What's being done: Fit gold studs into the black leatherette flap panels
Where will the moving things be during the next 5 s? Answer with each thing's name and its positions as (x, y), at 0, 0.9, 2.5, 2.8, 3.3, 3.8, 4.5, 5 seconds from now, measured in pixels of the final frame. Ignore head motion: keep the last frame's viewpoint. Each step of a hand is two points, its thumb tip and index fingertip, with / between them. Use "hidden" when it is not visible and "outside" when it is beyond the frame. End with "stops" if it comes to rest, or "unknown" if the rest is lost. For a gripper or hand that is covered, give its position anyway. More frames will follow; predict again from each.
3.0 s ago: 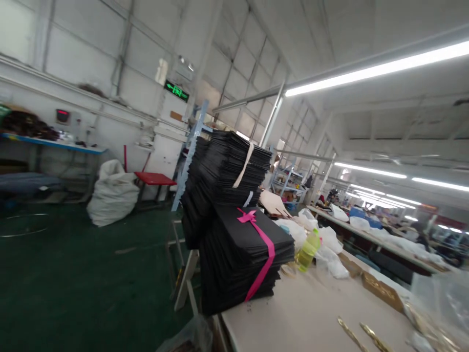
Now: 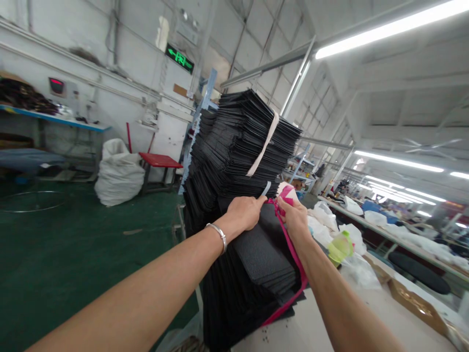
pink ribbon: (293, 252) hidden (182, 246) (212, 223) (211, 230) stops
batch of black leatherette panels: (265, 252) (265, 252) (265, 252) (265, 252) (276, 242) (278, 246) (290, 260) (292, 270)
strip of gold studs: hidden hidden (143, 316) (178, 307) (213, 298) (214, 293) (215, 287) outside
left hand: (262, 215)/(261, 205) (263, 212)/(259, 205) (192, 254)/(189, 268) (217, 240)/(216, 249) (248, 237)/(237, 248) (251, 239)/(241, 267) (248, 246)/(232, 273) (263, 278)/(244, 301)

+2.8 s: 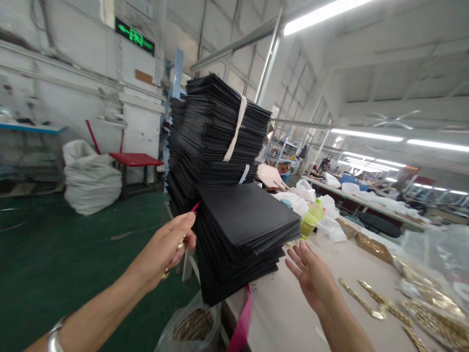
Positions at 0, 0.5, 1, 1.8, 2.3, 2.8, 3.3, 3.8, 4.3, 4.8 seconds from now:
batch of black leatherette panels: (249, 213) (251, 214) (254, 217) (262, 224) (263, 231) (274, 259) (294, 279) (320, 348) (312, 316) (309, 312)
strip of gold studs: (167, 271) (197, 261) (198, 258) (199, 253) (194, 306) outside (241, 337) (262, 348) outside outside
left hand: (194, 216)/(197, 226) (223, 211)/(217, 224) (227, 213)/(221, 237) (224, 218)/(214, 242) (236, 238)/(225, 259) (245, 288)/(232, 288) (271, 345)/(262, 305) outside outside/(299, 345) outside
right hand: (302, 239)/(302, 237) (297, 201)/(291, 210) (289, 205)/(287, 213) (301, 243)/(288, 245) (292, 235)/(290, 233) (312, 258)/(305, 256) (325, 292)/(314, 282) outside (347, 331)/(337, 329) outside/(364, 343)

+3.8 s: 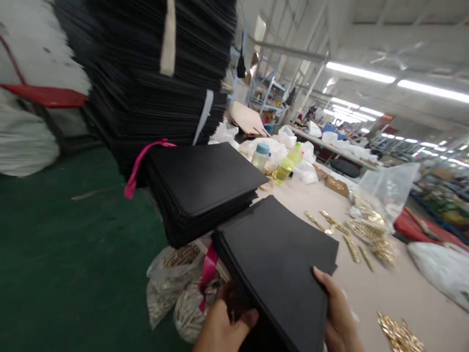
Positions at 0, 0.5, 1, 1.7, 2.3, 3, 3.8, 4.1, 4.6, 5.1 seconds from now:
batch of black leatherette panels: (278, 269) (276, 247) stops
black leatherette flap panel: hidden hidden hidden (275, 242) outside outside stops
strip of gold studs: (222, 281) (240, 281) (229, 303) hidden hidden outside outside outside outside outside
left hand: (260, 309)/(254, 282) (263, 280)/(261, 269) (248, 302)/(246, 286) (272, 308)/(271, 307) outside outside outside outside outside outside
right hand: (310, 273)/(299, 270) (304, 252)/(295, 251) (311, 288)/(316, 260) (303, 311)/(288, 297) outside outside outside outside outside outside

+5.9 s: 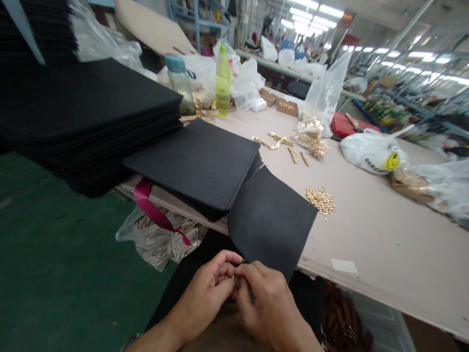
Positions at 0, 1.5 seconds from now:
gold stud: (235, 280) (270, 219)
right hand: (244, 286)/(232, 282) (272, 219)/(270, 220)

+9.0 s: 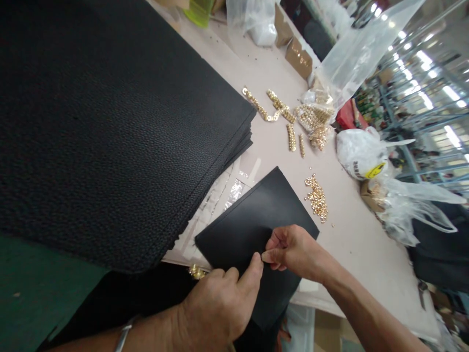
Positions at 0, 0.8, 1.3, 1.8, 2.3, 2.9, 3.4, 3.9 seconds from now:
black leatherette flap panel: (256, 240) (278, 261) (364, 336) (394, 323) (427, 309) stops
black leatherette flap panel: hidden hidden hidden hidden hidden (24, 104) (29, 206) (182, 315)
strip of gold studs: (197, 272) (192, 270) (214, 299) (245, 341) outside outside hidden hidden
gold stud: (262, 257) (258, 248) (316, 298) hidden hidden hidden hidden hidden
gold stud: hidden hidden hidden hidden (211, 341) hidden (186, 302) (241, 253)
left hand: (243, 287)/(259, 266) (231, 289)/(256, 276) unknown
right hand: (264, 256)/(270, 255) (280, 295)/(277, 313) outside/(360, 323) unknown

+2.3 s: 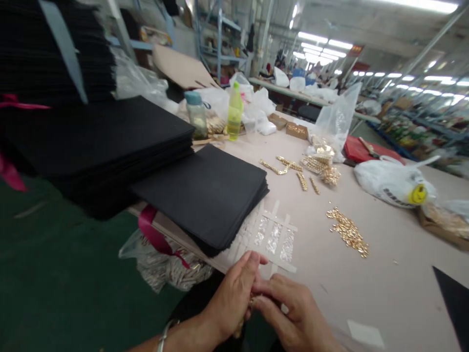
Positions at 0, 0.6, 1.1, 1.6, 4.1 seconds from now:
black leatherette flap panel: hidden (197, 190) (194, 219) (237, 273) hidden
strip of gold studs: (240, 326) (193, 302) (156, 282) hidden hidden
gold stud: (253, 301) (198, 277) (238, 262) (266, 252) hidden
left hand: (257, 252)/(268, 266) (204, 243)/(217, 266) (171, 225)/(178, 235) (227, 286)/(227, 287) unknown
right hand: (257, 301)/(247, 308) (202, 275)/(200, 279) (203, 204)/(204, 208) (268, 254)/(267, 257) (401, 258)/(391, 254)

